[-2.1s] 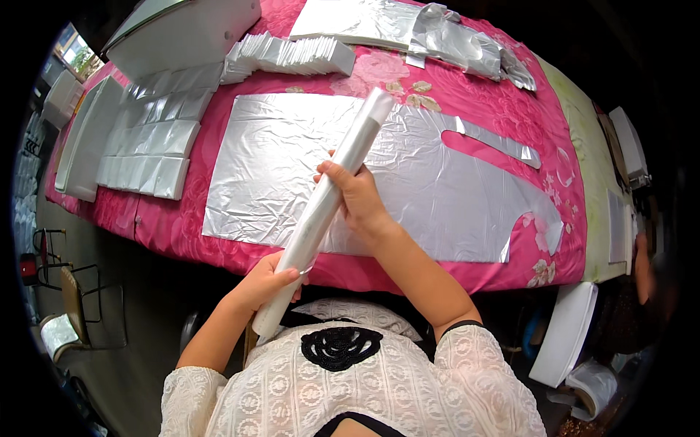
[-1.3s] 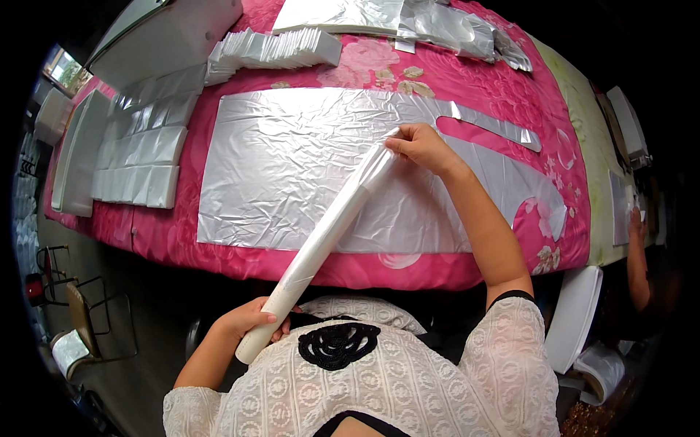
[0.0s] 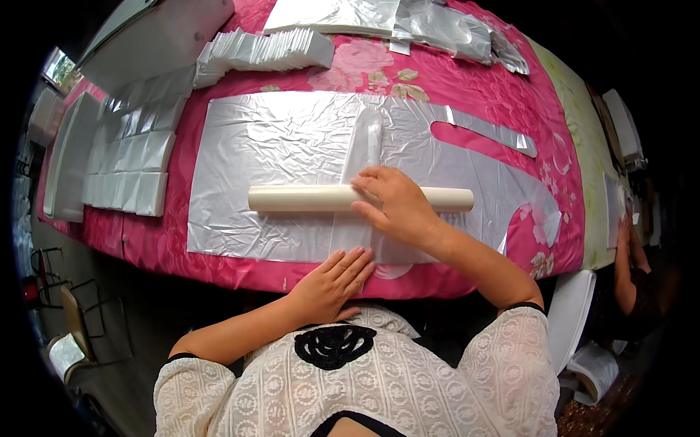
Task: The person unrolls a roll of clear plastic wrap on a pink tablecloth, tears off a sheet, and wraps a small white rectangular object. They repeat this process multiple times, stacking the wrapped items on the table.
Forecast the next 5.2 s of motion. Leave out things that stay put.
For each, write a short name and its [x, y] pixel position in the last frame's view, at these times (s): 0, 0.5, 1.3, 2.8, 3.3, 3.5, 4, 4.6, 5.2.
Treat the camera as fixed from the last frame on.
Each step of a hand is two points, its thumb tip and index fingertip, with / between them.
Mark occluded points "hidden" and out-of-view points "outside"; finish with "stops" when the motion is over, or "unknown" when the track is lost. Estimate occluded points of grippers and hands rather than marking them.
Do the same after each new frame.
cream plastic tube: [360, 198] [381, 116] [379, 125] stops
thin translucent plastic apron: [357, 216] [357, 202] [357, 216] [361, 181] [360, 226] [358, 205] [355, 197] [363, 196] [292, 291]
left hand: [360, 311]/[369, 263] [357, 301]/[371, 267] [333, 281]/[352, 253] [347, 218]/[351, 211] [340, 264]/[356, 234] [337, 233]/[339, 200] [345, 209]/[332, 167] [380, 237]/[347, 172] [287, 301]/[296, 301]
right hand: [363, 197]/[359, 171] [381, 127]/[374, 108] [372, 240]/[360, 224] [388, 199]/[369, 181] [380, 244]/[369, 235] [374, 218]/[374, 219] [364, 201]/[377, 214] [386, 219]/[397, 211] [279, 298]/[272, 254]

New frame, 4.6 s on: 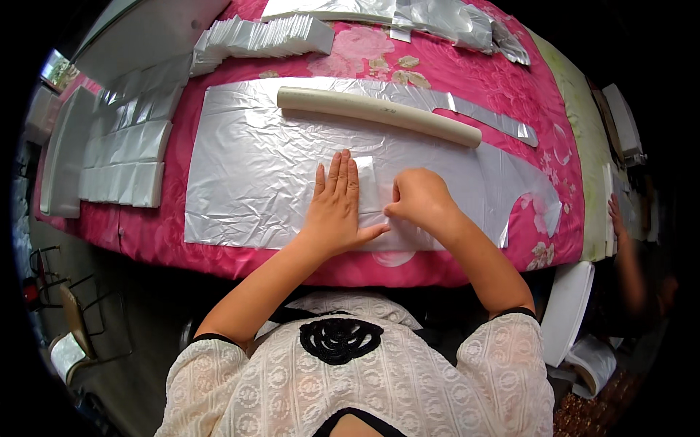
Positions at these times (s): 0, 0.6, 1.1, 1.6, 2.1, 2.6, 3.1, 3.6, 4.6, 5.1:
cream plastic tube: [381, 110] [381, 110] [381, 110] [381, 110] [380, 180] [396, 181] [414, 182] [408, 196] [424, 200] [423, 196]
thin translucent plastic apron: [364, 184] [292, 281] [321, 113] [372, 57] stops
thin translucent plastic apron: [317, 157] [317, 157] [317, 157] [317, 157] [317, 157] [414, 178] [440, 178] [328, 184] [337, 171] [349, 163]
left hand: [382, 225]/[348, 159] [287, 291]/[296, 291] [270, 252]/[265, 224] [278, 249]/[277, 220] [386, 220]/[380, 163] unknown
right hand: [387, 207]/[398, 199] [279, 288]/[272, 243] [340, 115]/[340, 116] [378, 86]/[390, 74] [411, 229]/[413, 197] [539, 186]/[543, 181] [421, 233]/[423, 216] [404, 284]/[422, 287] [421, 219]/[429, 235] [463, 86]/[451, 83]

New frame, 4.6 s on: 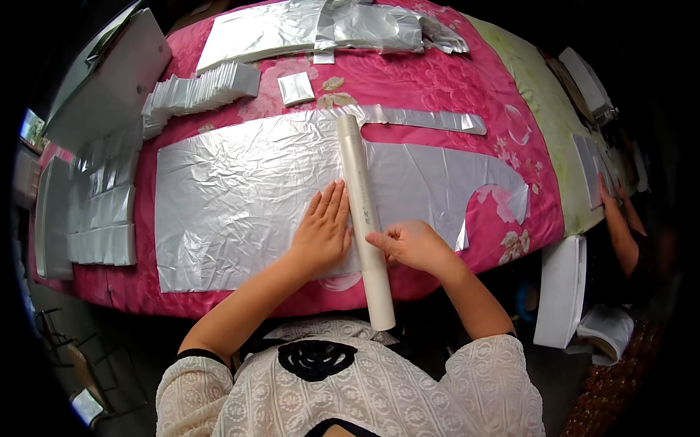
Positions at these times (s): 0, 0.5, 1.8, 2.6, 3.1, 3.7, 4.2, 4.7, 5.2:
cream plastic tube: [364, 219] [362, 216] [362, 216] [231, 230] [180, 229] [213, 213] [241, 204] [245, 223] [254, 222]
thin translucent plastic apron: [279, 208] [291, 197] [267, 191] [241, 215] [188, 203] [228, 167] [252, 158] [256, 178] [266, 182]
left hand: [348, 228]/[344, 190] [346, 229]/[341, 192] [352, 228]/[344, 188] [146, 268]/[147, 239] [204, 313]/[181, 298] [217, 313]/[242, 280] [256, 276]/[252, 258] [272, 303]/[260, 274] [246, 269]/[266, 262]
right hand: [365, 238]/[383, 251] [395, 92]/[383, 93] [209, 282]/[184, 238] [208, 347]/[191, 331] [170, 272]/[162, 257] [183, 199]/[197, 178] [213, 225]/[228, 201] [222, 212]/[235, 193] [231, 217]/[243, 199]

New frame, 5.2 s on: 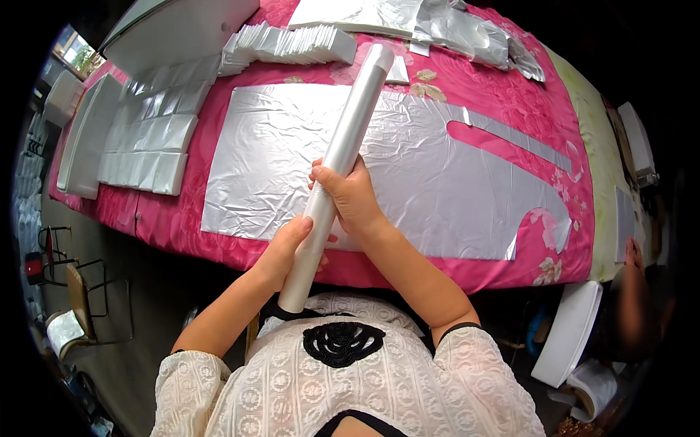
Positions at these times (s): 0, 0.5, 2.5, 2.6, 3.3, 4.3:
cream plastic tube: [334, 180] [324, 229] [380, 201] [382, 189] [397, 119] [397, 119]
thin translucent plastic apron: [346, 147] [344, 201] [377, 181] [373, 213] [376, 202] [380, 171]
left hand: [316, 224]/[329, 225] [289, 279]/[309, 281] [385, 306]/[391, 255] [385, 305]/[391, 255] [349, 291]/[363, 274] [364, 205]/[362, 168]
right hand: [314, 169]/[325, 156] [411, 110]/[409, 114] [392, 217]/[377, 191] [394, 203]/[378, 178] [395, 231]/[375, 214] [389, 194]/[393, 202]

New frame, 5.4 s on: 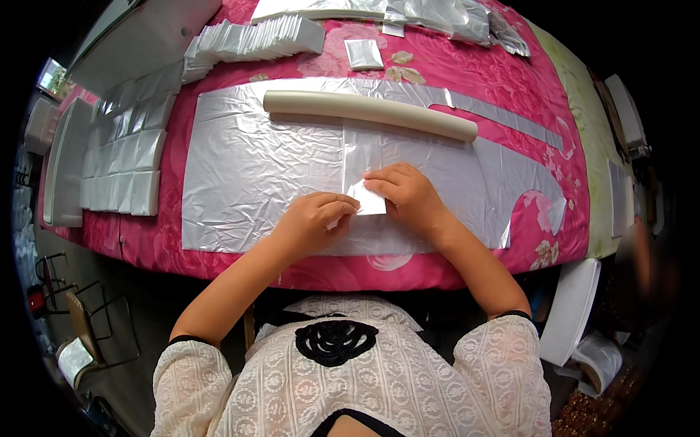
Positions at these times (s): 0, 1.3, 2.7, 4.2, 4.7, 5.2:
cream plastic tube: [372, 109] [372, 109] [372, 109] [393, 194] [402, 196] [411, 195]
thin translucent plastic apron: [364, 178] [373, 180] [297, 289] [355, 54] stops
thin translucent plastic apron: [325, 164] [325, 164] [325, 164] [325, 164] [430, 183] [475, 184]
left hand: [343, 221]/[350, 212] [380, 212]/[377, 160] [287, 293]/[285, 286] [400, 227]/[394, 166] [410, 225]/[412, 169] [425, 213]/[416, 184]
right hand: [387, 194]/[369, 184] [378, 185]/[385, 198] [301, 275]/[296, 267] [424, 222]/[429, 190] [545, 190]/[547, 184] [428, 223]/[437, 211]

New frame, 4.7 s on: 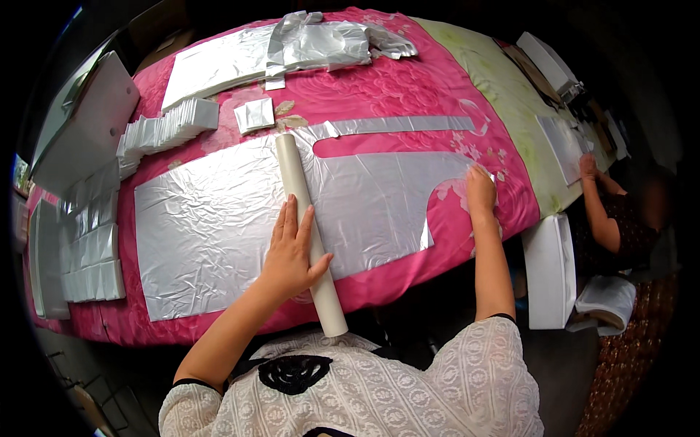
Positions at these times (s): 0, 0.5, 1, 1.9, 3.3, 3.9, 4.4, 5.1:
cream plastic tube: [308, 234] [310, 231] [306, 235] [328, 233] [329, 229] [328, 232] [216, 251] [169, 276]
thin translucent plastic apron: [334, 213] [333, 205] [254, 237] [247, 224] [244, 206] [229, 229] [215, 238] [164, 241]
left hand: [326, 257]/[310, 207] [324, 243]/[315, 219] [193, 248]/[196, 245] [308, 249]/[303, 212] [325, 247]/[308, 211] [329, 263]/[306, 213] [168, 297]/[156, 266] [199, 348]/[179, 322]
right hand: [470, 174]/[472, 168] [331, 251]/[336, 238] [327, 324]/[352, 312] [350, 320]/[367, 314] [175, 256]/[168, 215] [340, 259]/[324, 239] [226, 364]/[209, 354] [150, 272]/[154, 226]

